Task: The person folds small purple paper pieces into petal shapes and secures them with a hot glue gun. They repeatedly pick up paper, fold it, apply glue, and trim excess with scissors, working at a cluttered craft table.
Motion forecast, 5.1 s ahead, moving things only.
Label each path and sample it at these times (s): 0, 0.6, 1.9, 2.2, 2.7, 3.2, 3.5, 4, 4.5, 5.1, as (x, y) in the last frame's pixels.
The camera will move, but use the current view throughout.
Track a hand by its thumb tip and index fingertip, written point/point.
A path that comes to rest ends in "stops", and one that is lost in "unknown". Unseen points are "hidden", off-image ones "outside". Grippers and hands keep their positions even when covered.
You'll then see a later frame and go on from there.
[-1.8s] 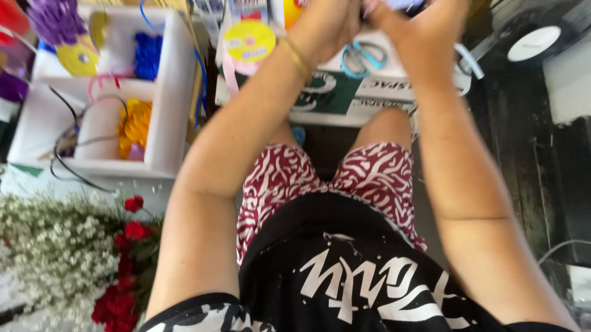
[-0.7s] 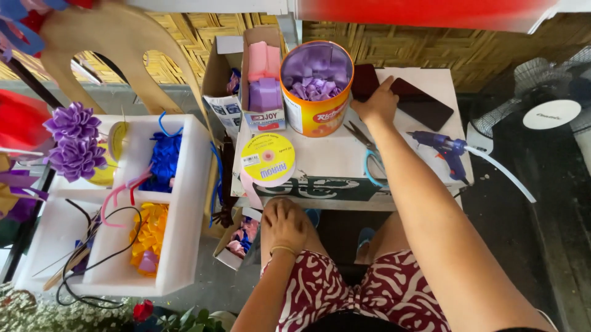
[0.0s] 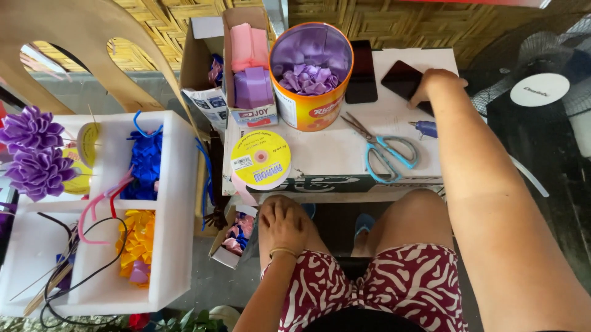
black smartphone: (409, 85) (396, 65) (400, 73) (400, 73) (400, 73) (400, 73) (400, 73) hidden hidden hidden
small purple ribbon piece: hidden hidden hidden hidden hidden (252, 77) (292, 123) outside outside outside
left hand: (304, 218)/(294, 209) (302, 219)/(293, 211) (250, 280)/(262, 259) (274, 110)/(277, 112) (250, 82)/(243, 75) (240, 72)/(244, 78) (285, 138)/(276, 149) outside/(392, 324) outside outside
right hand: (407, 109)/(431, 81) (376, 67)/(411, 80) (385, 230)/(389, 214) (395, 233)/(402, 239) (397, 224)/(400, 225) (399, 223)/(401, 227) (399, 230)/(399, 227) outside/(389, 326) outside outside

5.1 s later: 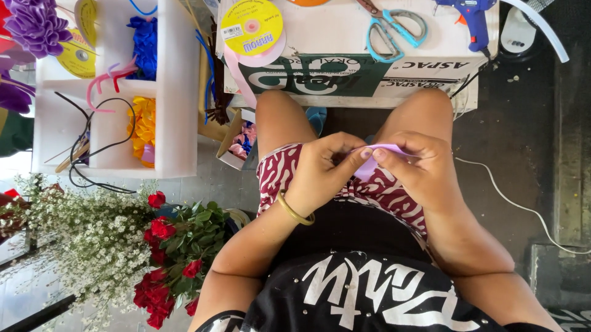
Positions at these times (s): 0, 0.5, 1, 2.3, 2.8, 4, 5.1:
small purple ribbon piece: (374, 159) (374, 159) (375, 160) (372, 160) (371, 188) (383, 165) (357, 156)
left hand: (367, 147)/(370, 148) (366, 148)/(372, 152) (369, 151)/(373, 151) (360, 149)/(372, 146) (356, 177)/(357, 173) (373, 173)/(373, 162) (345, 159)/(347, 156)
right hand: (373, 152)/(375, 159) (381, 145)/(381, 141) (380, 145)/(383, 137) (376, 148)/(377, 146) (365, 181)/(369, 176) (384, 170)/(391, 179) (459, 29)/(473, 30)

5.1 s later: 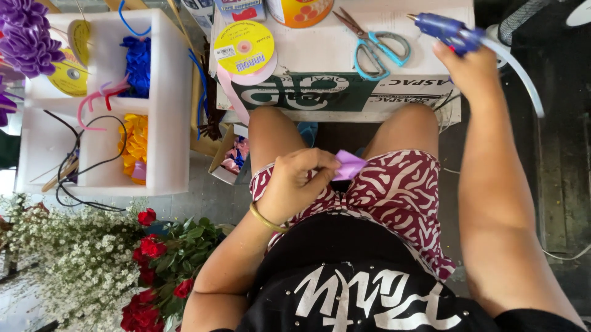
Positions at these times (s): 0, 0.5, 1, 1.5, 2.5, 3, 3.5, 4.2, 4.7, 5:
small purple ribbon piece: (348, 165) (358, 154) (359, 157) (358, 155) (358, 165) (356, 160) (364, 158) (365, 170) stops
blue hot glue gun: (452, 34) (450, 183) (430, 179) (434, 180) (499, 43) (449, 21) stops
left hand: (336, 168)/(338, 165) (344, 158)/(349, 157) (348, 162)/(353, 160) (343, 159)/(348, 161) (348, 164)/(335, 150) (350, 162)/(341, 139) (364, 162)/(356, 139) (362, 155)/(366, 151) (361, 159)/(365, 155) (314, 141)/(332, 150)
right hand: (438, 46)/(451, 47) (426, 194)/(442, 179) (413, 191)/(433, 183) (415, 189)/(437, 184) (481, 52)/(476, 58) (440, 38)/(461, 20) (365, 159)/(372, 149) (370, 159)/(372, 160) (371, 174)/(368, 150) (377, 159)/(378, 153)

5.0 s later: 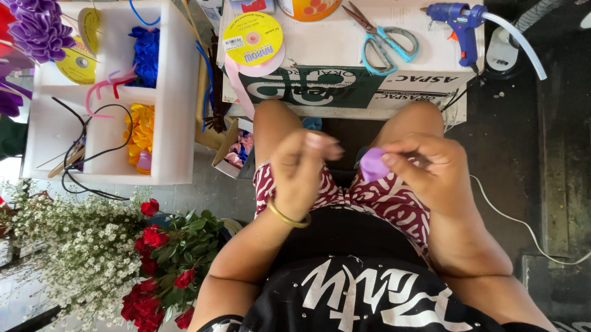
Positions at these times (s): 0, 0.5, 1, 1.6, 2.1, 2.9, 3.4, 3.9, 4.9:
small purple ribbon piece: (373, 164) (364, 147) (351, 139) (361, 137) (359, 138) (357, 137) (356, 137) (355, 140) (368, 151)
blue hot glue gun: (461, 19) (461, 19) (458, 18) (453, 168) (438, 167) (432, 169) (502, 29) (447, 20) (447, 20)
left hand: (320, 136)/(338, 147) (357, 153)/(362, 151) (344, 136)/(349, 137) (354, 136)/(365, 136) (350, 136)/(366, 136) (350, 137)/(363, 138) (350, 137)/(358, 136) (351, 142)/(352, 140) (370, 157)/(373, 154)
right hand: (383, 157)/(384, 151) (391, 138)/(390, 141) (446, 32)/(457, 26) (447, 183)/(456, 161) (430, 180)/(445, 173) (426, 184)/(440, 177) (492, 43)/(491, 42) (464, 50)/(480, 41) (381, 150)/(384, 149)

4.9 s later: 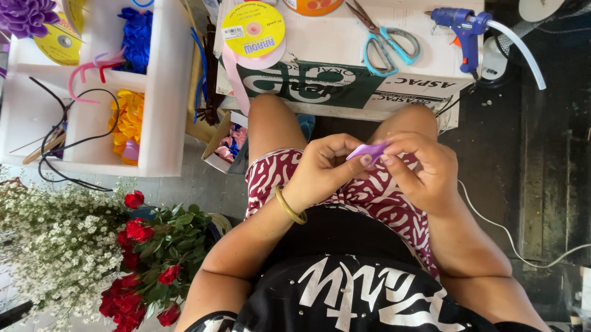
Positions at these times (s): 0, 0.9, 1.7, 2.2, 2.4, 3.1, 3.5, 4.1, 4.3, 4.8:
small purple ribbon piece: (368, 152) (382, 144) (367, 141) (356, 148) (353, 149) (356, 147) (356, 148) (350, 145) (350, 145) (361, 151)
blue hot glue gun: (464, 24) (464, 24) (465, 24) (466, 23) (508, 59) (440, 174) (440, 172) (496, 67) (484, 24) (472, 34)
left hand: (370, 159)/(373, 155) (376, 158)/(378, 147) (361, 148)/(366, 137) (354, 155)/(356, 149) (350, 154)/(352, 150) (354, 149)/(354, 148) (355, 150)/(355, 148) (350, 148)/(350, 146) (350, 149)/(349, 146) (359, 151)/(360, 144)
right hand: (381, 152)/(384, 151) (392, 144)/(394, 142) unknown

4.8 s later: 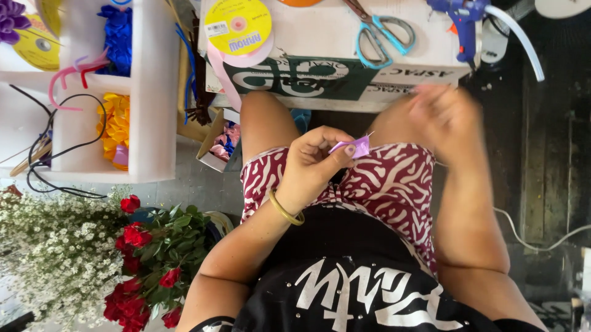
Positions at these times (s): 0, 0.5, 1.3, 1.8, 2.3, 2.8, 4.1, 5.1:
small purple ribbon piece: (354, 148) (356, 161) (358, 162) (365, 160) (361, 162) (353, 154) (334, 136) (341, 143)
blue-handled scissors: (371, 23) (371, 23) (371, 23) (371, 23) (371, 23) (371, 23) (387, 143) (368, 166)
left hand: (352, 147)/(353, 140) (355, 158)/(360, 155) (362, 168)/(367, 150) (360, 162)/(362, 146) (368, 162)/(368, 158) (359, 154)/(361, 154) (345, 136)/(344, 136) (353, 141)/(354, 141)
right hand: (423, 104)/(417, 92) (368, 167)/(367, 159) (370, 160)/(371, 166) (376, 159)/(381, 171) (370, 160)/(377, 177) (391, 145)/(370, 151) (369, 153)/(383, 141) (357, 204)/(359, 175)

